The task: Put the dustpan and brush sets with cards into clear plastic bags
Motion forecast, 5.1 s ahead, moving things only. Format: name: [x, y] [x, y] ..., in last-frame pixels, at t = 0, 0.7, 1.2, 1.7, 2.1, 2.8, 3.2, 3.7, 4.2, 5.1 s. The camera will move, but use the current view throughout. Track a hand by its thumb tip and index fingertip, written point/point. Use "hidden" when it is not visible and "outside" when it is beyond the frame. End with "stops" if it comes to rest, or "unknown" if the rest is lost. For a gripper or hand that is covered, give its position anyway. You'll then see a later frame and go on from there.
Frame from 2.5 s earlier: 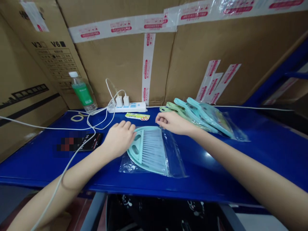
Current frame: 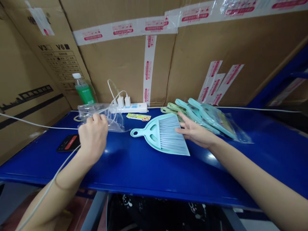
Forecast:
light blue hand brush: [161, 133] [161, 139] [161, 142] [163, 143] [170, 152] [173, 157] [173, 157] [177, 150] [182, 146] [185, 144]
light blue dustpan: [158, 138] [157, 143] [157, 147] [158, 148] [165, 158] [167, 164] [166, 163] [163, 153] [160, 122] [161, 109]
clear plastic bag: [100, 117] [97, 126] [90, 128] [92, 123] stops
left hand: [98, 123]/[103, 125] [104, 125]/[107, 129] [118, 131]/[116, 123] [138, 138]/[147, 132] [147, 146]/[156, 137] [127, 130]/[127, 132] [120, 133]/[123, 133] [146, 149]/[152, 140] [141, 121]/[143, 115] [145, 105]/[148, 100]
right hand: [171, 128]/[177, 111] [168, 139]/[168, 118] [171, 138]/[164, 128] [179, 124]/[171, 119] [182, 121]/[174, 118] [154, 175]/[165, 166] [157, 172]/[168, 167] [160, 164]/[172, 161] [165, 146]/[178, 154] [160, 153]/[172, 158]

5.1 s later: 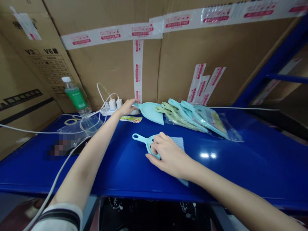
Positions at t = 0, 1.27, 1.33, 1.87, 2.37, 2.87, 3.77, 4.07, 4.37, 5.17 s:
light blue hand brush: [161, 146] [168, 136] [169, 135] [167, 137] [167, 137] [167, 137] [167, 137] [167, 137] [167, 137] [170, 146]
light blue hand brush: [208, 118] [208, 118] [208, 118] [201, 116] [192, 113] [149, 141] [150, 146] [150, 146] [146, 145] [137, 152]
light blue dustpan: [208, 122] [208, 122] [208, 122] [200, 120] [191, 117] [146, 144] [147, 153] [147, 154] [142, 150] [136, 158]
clear plastic bag: [221, 126] [221, 126] [221, 126] [212, 125] [205, 123] [155, 146] [151, 159] [155, 157] [158, 154] [153, 162]
yellow printed card: [217, 121] [217, 121] [217, 121] [196, 126] [176, 132] [155, 138] [161, 134] [148, 122] [132, 120] [132, 121]
left hand: [136, 107]/[138, 103] [144, 119]/[150, 117] [142, 121]/[149, 118] [133, 139]/[142, 136] [134, 141]/[140, 139] [134, 137]/[136, 132] [133, 142]/[136, 135] [146, 178]/[151, 153] [140, 177]/[155, 172] [120, 179]/[131, 183]
right hand: [146, 155]/[157, 160] [156, 146]/[162, 146] [156, 144]/[162, 145] [190, 116]/[194, 117] [187, 120]/[185, 118] [142, 162]/[139, 163] [166, 130]/[159, 128] [154, 115]/[147, 117] [137, 115]/[131, 116] [155, 134]/[151, 131]

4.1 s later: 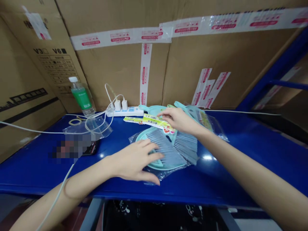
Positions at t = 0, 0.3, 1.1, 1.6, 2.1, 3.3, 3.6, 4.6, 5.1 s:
light blue hand brush: [183, 144] [183, 144] [184, 147] [187, 150] [194, 155] stops
light blue hand brush: [161, 148] [157, 147] [150, 154] [152, 153] [146, 151] [160, 131] [165, 126] [153, 143] [154, 144]
light blue dustpan: [158, 155] [152, 152] [148, 160] [150, 159] [144, 156] [157, 136] [162, 131] [151, 147] [151, 148]
clear plastic bag: [166, 158] [168, 156] [167, 163] [169, 164] [164, 159] [159, 144] [133, 131] [99, 122] [95, 129]
yellow printed card: [158, 123] [140, 122] stops
left hand: [159, 180]/[162, 155] [152, 179]/[167, 174] [133, 181]/[144, 186] [139, 181]/[144, 182] [153, 185]/[148, 187] [141, 144]/[145, 148] [125, 136]/[132, 140] [109, 131]/[108, 132] [127, 130]/[130, 126]
right hand: [163, 117]/[155, 119] [144, 116]/[138, 117] [163, 135]/[159, 132] [171, 132]/[166, 135] [162, 141]/[167, 143] [170, 124]/[161, 121] [176, 122]/[165, 117] [163, 139]/[157, 125] [163, 140]/[161, 121]

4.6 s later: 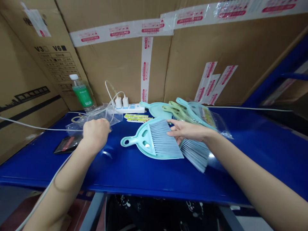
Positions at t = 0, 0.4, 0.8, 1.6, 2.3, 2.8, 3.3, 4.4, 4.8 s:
light blue hand brush: [153, 139] [153, 140] [153, 141] [158, 142] [163, 136] [172, 135] [178, 134] [185, 125] [190, 128]
light blue dustpan: [150, 144] [150, 145] [149, 146] [154, 146] [154, 143] [148, 118] [154, 110] [161, 109] [165, 111]
clear plastic bag: [98, 119] [93, 125] [90, 127] [92, 124] stops
left hand: [108, 128]/[108, 129] [127, 127]/[130, 122] [117, 126]/[118, 129] [134, 148]/[134, 144] [136, 144]/[137, 140] [128, 119]/[132, 115] [137, 107]/[140, 106] [147, 103]/[154, 102] [157, 108]/[162, 112]
right hand: [163, 136]/[158, 122] [163, 137]/[161, 118] [164, 138]/[161, 120] [161, 133]/[158, 134] [149, 158]/[152, 158] [157, 136]/[163, 142] [160, 139]/[165, 140] [171, 133]/[175, 136] [175, 138]/[178, 139]

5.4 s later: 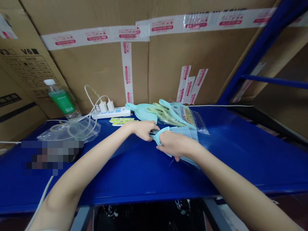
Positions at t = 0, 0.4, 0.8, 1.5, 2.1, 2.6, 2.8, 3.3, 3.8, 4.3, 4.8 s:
light blue hand brush: [180, 146] [181, 154] [180, 157] [178, 146] [176, 147] [179, 147] [179, 147] [176, 155] [179, 153] [174, 154] [162, 154]
light blue hand brush: [174, 137] [174, 141] [175, 142] [176, 143] [175, 143] [176, 142] [176, 142] [174, 147] [177, 144] [174, 147] [173, 140]
bagged light blue dustpan and brush set: [180, 116] [180, 116] [180, 116] [181, 114] [177, 111] [150, 128] [145, 139] [132, 150] stops
yellow printed card: [188, 116] [188, 116] [188, 116] hidden hidden [154, 126] [150, 135] [137, 146] stops
left hand: [148, 139]/[157, 137] [152, 140]/[154, 138] [155, 138]/[157, 137] [153, 141]/[156, 139] [157, 140]/[154, 132] [129, 140]/[132, 123] [124, 148]/[133, 133] [104, 146]/[122, 138] [100, 146]/[122, 140] [102, 145]/[123, 140] [104, 144]/[122, 141]
right hand: [159, 148]/[165, 153] [161, 144]/[168, 151] [161, 147]/[171, 153] [172, 115]/[174, 113] [170, 115]/[170, 113] [144, 143]/[142, 145] [136, 158]/[136, 159] [153, 137]/[154, 136] [158, 141]/[157, 139] [155, 139]/[149, 139] [149, 145]/[144, 149]

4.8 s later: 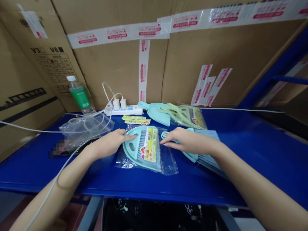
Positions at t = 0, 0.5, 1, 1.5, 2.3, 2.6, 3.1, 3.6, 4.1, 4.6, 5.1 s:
light blue hand brush: [200, 157] [200, 157] [200, 157] [200, 157] [200, 157] [200, 157] [200, 157] [199, 156] [215, 161] [215, 152] [215, 152]
light blue hand brush: [197, 144] [197, 144] [197, 144] [197, 144] [197, 144] [197, 144] [197, 144] [196, 148] [213, 150] [212, 146] [212, 146]
yellow printed card: [150, 144] [150, 144] [150, 144] [150, 145] [159, 131] [145, 121] [135, 119] stops
right hand: [165, 144]/[158, 147] [163, 144]/[153, 142] [159, 139]/[157, 144] [156, 149]/[155, 144] [165, 123]/[163, 125] [146, 118]/[134, 111] [138, 115]/[128, 111] [177, 143]/[171, 140] [189, 141]/[182, 141] [184, 124]/[181, 116] unknown

